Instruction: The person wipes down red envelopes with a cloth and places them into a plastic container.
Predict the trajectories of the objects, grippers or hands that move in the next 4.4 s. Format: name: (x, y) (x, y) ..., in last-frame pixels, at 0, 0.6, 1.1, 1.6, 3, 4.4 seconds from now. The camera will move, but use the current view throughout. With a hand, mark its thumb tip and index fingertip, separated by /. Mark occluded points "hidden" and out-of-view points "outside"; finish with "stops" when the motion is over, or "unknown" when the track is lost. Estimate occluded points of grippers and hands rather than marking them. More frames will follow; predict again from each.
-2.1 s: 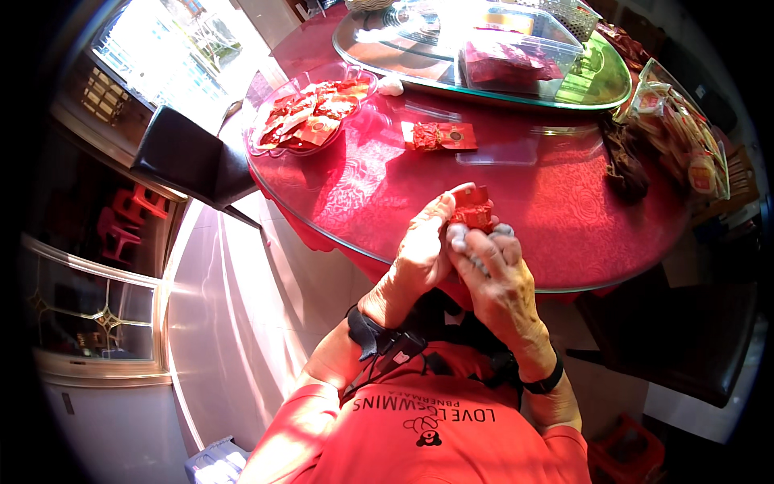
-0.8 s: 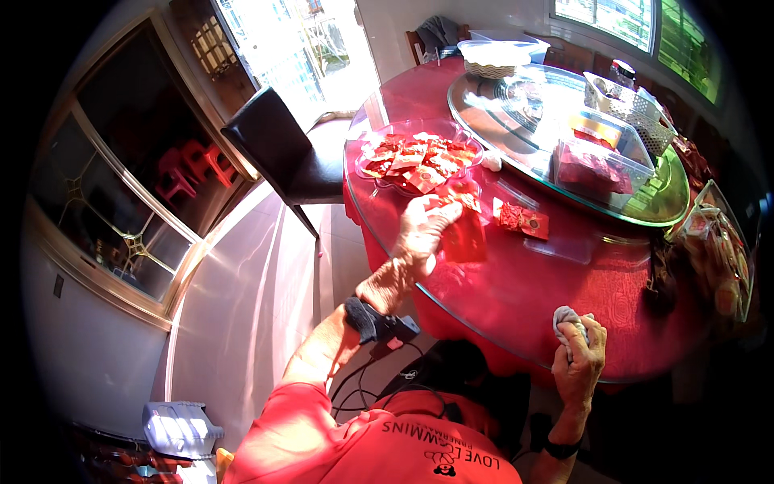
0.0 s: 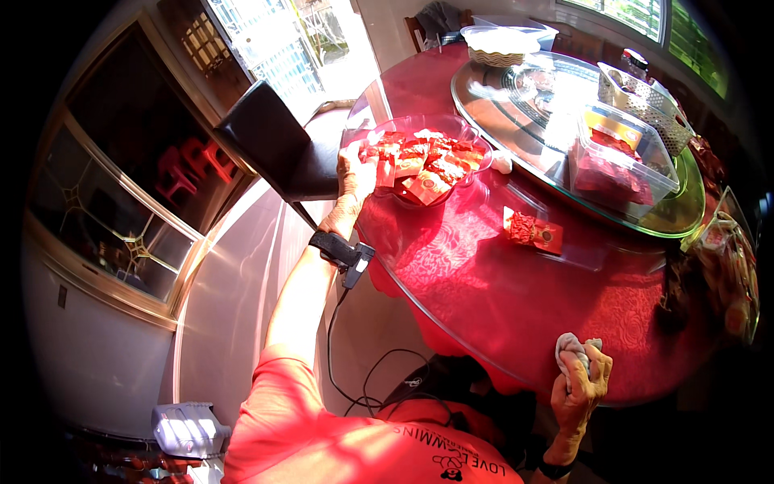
grey-white cloth: (571, 353) (566, 350) (563, 348) (555, 319) (575, 349) (537, 352)
red envelope with gold emblem: (532, 230) (532, 230) (543, 258) (530, 329) (544, 342) (536, 322)
left hand: (371, 157)/(361, 143) (495, 217)/(480, 182) (519, 245)/(505, 249) (521, 324)/(502, 322) (527, 331)/(512, 332) (528, 323)/(524, 317)
right hand: (569, 372)/(566, 355) (563, 368)/(562, 354) (556, 368)/(557, 353) (541, 341)/(556, 315) (559, 362)/(576, 342) (536, 364)/(550, 341)

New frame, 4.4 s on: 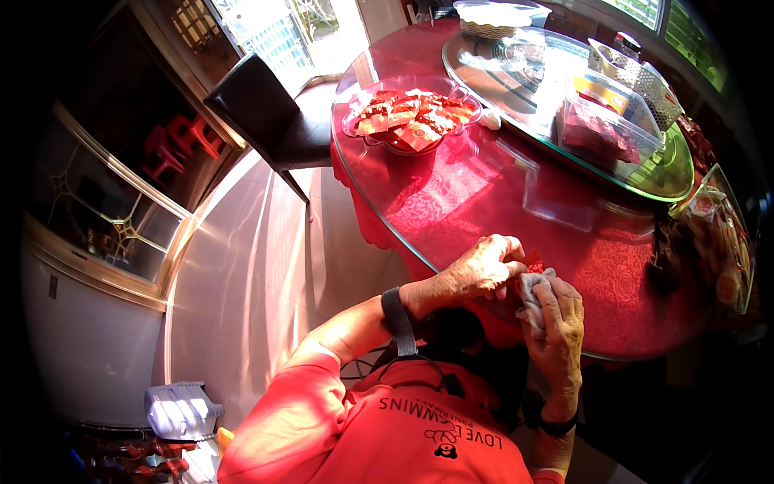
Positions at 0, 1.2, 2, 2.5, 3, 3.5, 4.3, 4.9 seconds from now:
grey-white cloth: (532, 300) (586, 299) (543, 285) (553, 325) (531, 292) (565, 300) (580, 293) (544, 320)
red envelope with gold emblem: (530, 269) (533, 287) (524, 280) (536, 288) (514, 283) (530, 292) (535, 281) (525, 274)
left hand: (522, 272)/(517, 268) (526, 302)/(534, 273) (528, 306)/(537, 256) (524, 307)/(533, 258) (523, 312)/(528, 256) (512, 304)/(527, 259) (525, 270)/(520, 263) (526, 268)/(511, 262)
right hand: (531, 314)/(544, 288) (572, 307)/(593, 283) (538, 302)/(560, 264) (548, 339)/(556, 311) (528, 312)/(537, 277) (564, 319)/(578, 289) (564, 304)/(590, 277) (544, 331)/(553, 302)

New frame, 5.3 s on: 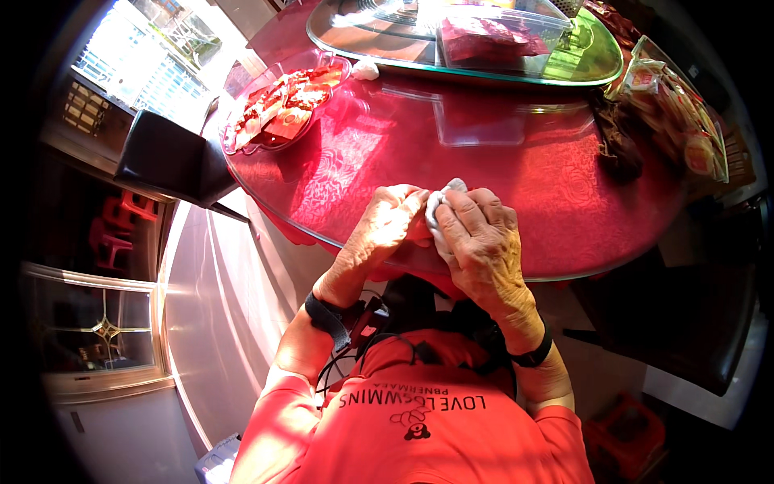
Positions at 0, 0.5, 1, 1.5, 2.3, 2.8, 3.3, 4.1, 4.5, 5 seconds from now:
grey-white cloth: (441, 214) (458, 204) (406, 258) (460, 216) (480, 238) (433, 221) (408, 223) (471, 291) (459, 220) (450, 211)
red envelope with gold emblem: (422, 227) (430, 222) (446, 214) (434, 225) (444, 222) (412, 231) (425, 229) (446, 226) (436, 244) (431, 250)
left hand: (426, 190)/(432, 201) (424, 194)/(437, 205) (415, 193)/(426, 196) (436, 196)/(443, 197) (433, 196)/(436, 195) (417, 187)/(432, 184) (398, 170)/(433, 178) (438, 208)/(441, 193) (448, 211)/(449, 198) (448, 220)/(451, 200)
right hand: (442, 235)/(441, 205) (452, 233)/(453, 200) (412, 287)/(403, 262) (461, 236)/(460, 195) (482, 261)/(482, 223) (436, 240)/(434, 210) (422, 242)/(415, 210) (474, 301)/(463, 283) (459, 241)/(460, 203) (461, 225)/(457, 191)

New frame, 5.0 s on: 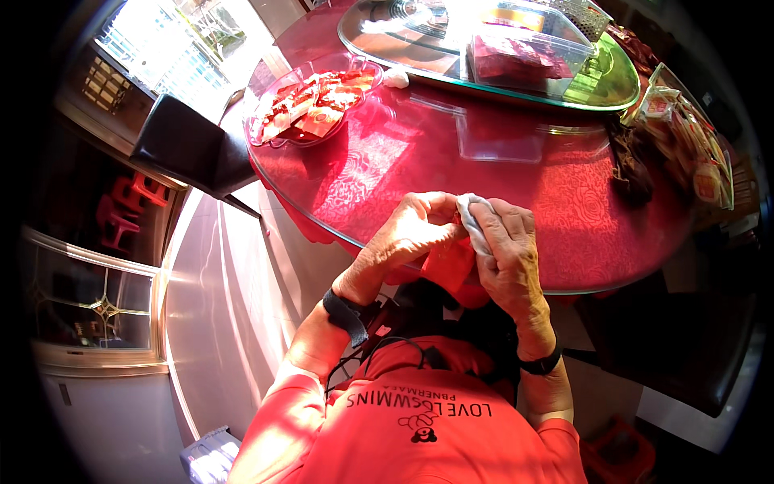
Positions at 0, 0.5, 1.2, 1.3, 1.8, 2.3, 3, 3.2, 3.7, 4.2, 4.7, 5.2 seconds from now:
grey-white cloth: (473, 220) (495, 211) (448, 236) (450, 246) (509, 251) (501, 257) (496, 257) (487, 259) (485, 261) (568, 230) (556, 219) (545, 216)
red envelope with gold emblem: (451, 257) (462, 219) (447, 199) (450, 205) (439, 183) (335, 98) (336, 87) stops
clear plastic container with yellow label: (528, 50) (528, 50) (528, 50) (528, 50) (528, 50) (528, 50) (528, 50) (528, 50) (523, 41) (510, 81) (510, 121) (511, 118)
pile of red envelopes: (521, 60) (521, 60) (521, 60) (521, 60) (521, 60) (521, 60) (521, 60) (521, 60) (521, 46) (508, 88) (511, 117) (516, 123)
left hand: (470, 229)/(473, 211) (454, 207)/(446, 188) (444, 206)/(437, 189) (448, 207)/(441, 191) (434, 167)/(427, 152) (312, 103)/(297, 92) (435, 41)/(405, 33) (472, 24)/(441, 27) (461, 67)/(481, 55) (438, 106)/(441, 77) (441, 143)/(440, 111) (438, 141)/(418, 140)
right hand: (481, 236)/(481, 202) (499, 235)/(504, 193) (459, 261)/(452, 232) (457, 270)/(451, 242) (511, 265)/(506, 235) (502, 272)/(501, 244) (493, 274)/(495, 248) (487, 278)/(490, 250) (485, 278)/(489, 253) (559, 242)/(573, 208) (556, 233)/(574, 185) (543, 235)/(564, 187)

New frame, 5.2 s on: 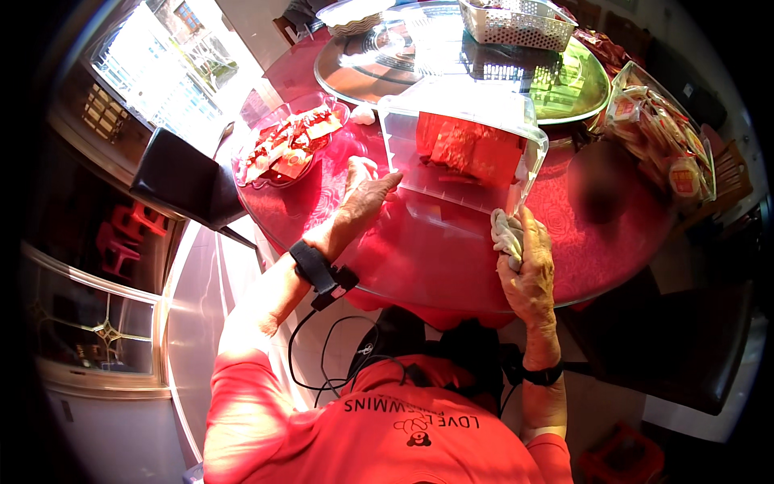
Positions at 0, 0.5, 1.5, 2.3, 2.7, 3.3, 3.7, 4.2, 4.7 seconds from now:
grey-white cloth: (505, 236) (490, 250) (510, 238) (496, 262) (496, 258) (507, 265) (524, 253) (520, 256) (517, 254)
clear plastic container with yellow label: (462, 145) (458, 149) (464, 149) (463, 149) (463, 149) (463, 149) (463, 149) (463, 149) (460, 129)
pile of red envelopes: (469, 149) (468, 146) (469, 147) (466, 154) (466, 154) (466, 154) (466, 154) (466, 154) (463, 166)
red envelope with crinkled end: hidden (450, 174) (411, 184) (465, 260) (481, 263) (479, 258) (495, 255) stops
left hand: (402, 173)/(385, 174) (441, 215)/(425, 196) (400, 206)/(409, 193) (451, 273)/(456, 273) (472, 268)/(462, 292) (471, 264)/(465, 288) (462, 248)/(450, 263) (401, 148)/(392, 146) (403, 148)/(402, 142)
right hand: (506, 254)/(522, 205) (491, 263)/(494, 217) (508, 246)/(520, 213) (495, 276)/(505, 246) (498, 272)/(503, 247) (510, 282)/(510, 255) (524, 275)/(529, 247) (519, 271)/(527, 244) (515, 273)/(524, 245)

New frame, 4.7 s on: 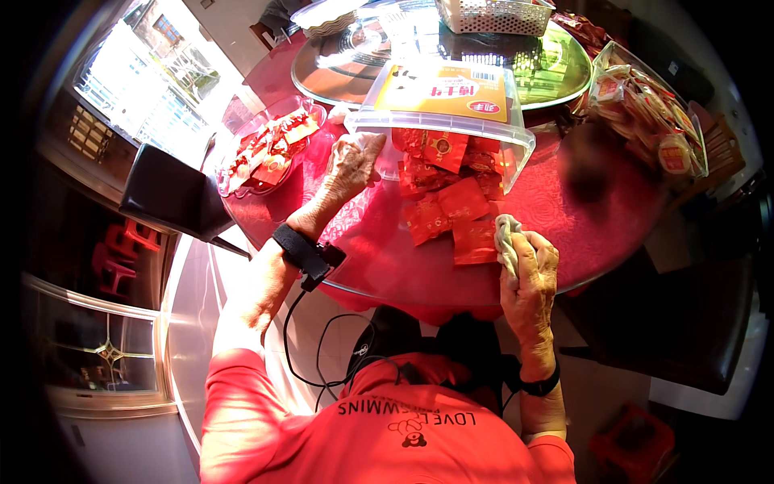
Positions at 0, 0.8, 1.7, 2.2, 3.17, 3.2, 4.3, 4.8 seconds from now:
grey-white cloth: (507, 243) (509, 243) (510, 243) (498, 247) (517, 260) (517, 260) (502, 262) (500, 265)
clear plastic container with yellow label: (440, 121) (418, 90) (363, 46) (554, 168) (555, 101) (552, 93) (556, 130) (553, 140)
pile of red envelopes: (445, 157) (418, 181) (429, 176) stops
left hand: (384, 144)/(383, 138) (350, 151)/(351, 136) (326, 115)/(328, 112) (479, 110)/(467, 116) (476, 53)/(469, 61) (470, 49)/(464, 56) (505, 79)/(495, 90) (495, 96)/(483, 107)
right hand: (506, 262)/(513, 233) (505, 264)/(513, 236) (504, 264)/(512, 236) (489, 257)/(503, 234) (513, 272)/(528, 247) (511, 271)/(527, 247) (494, 277)/(508, 254) (495, 279)/(504, 257)

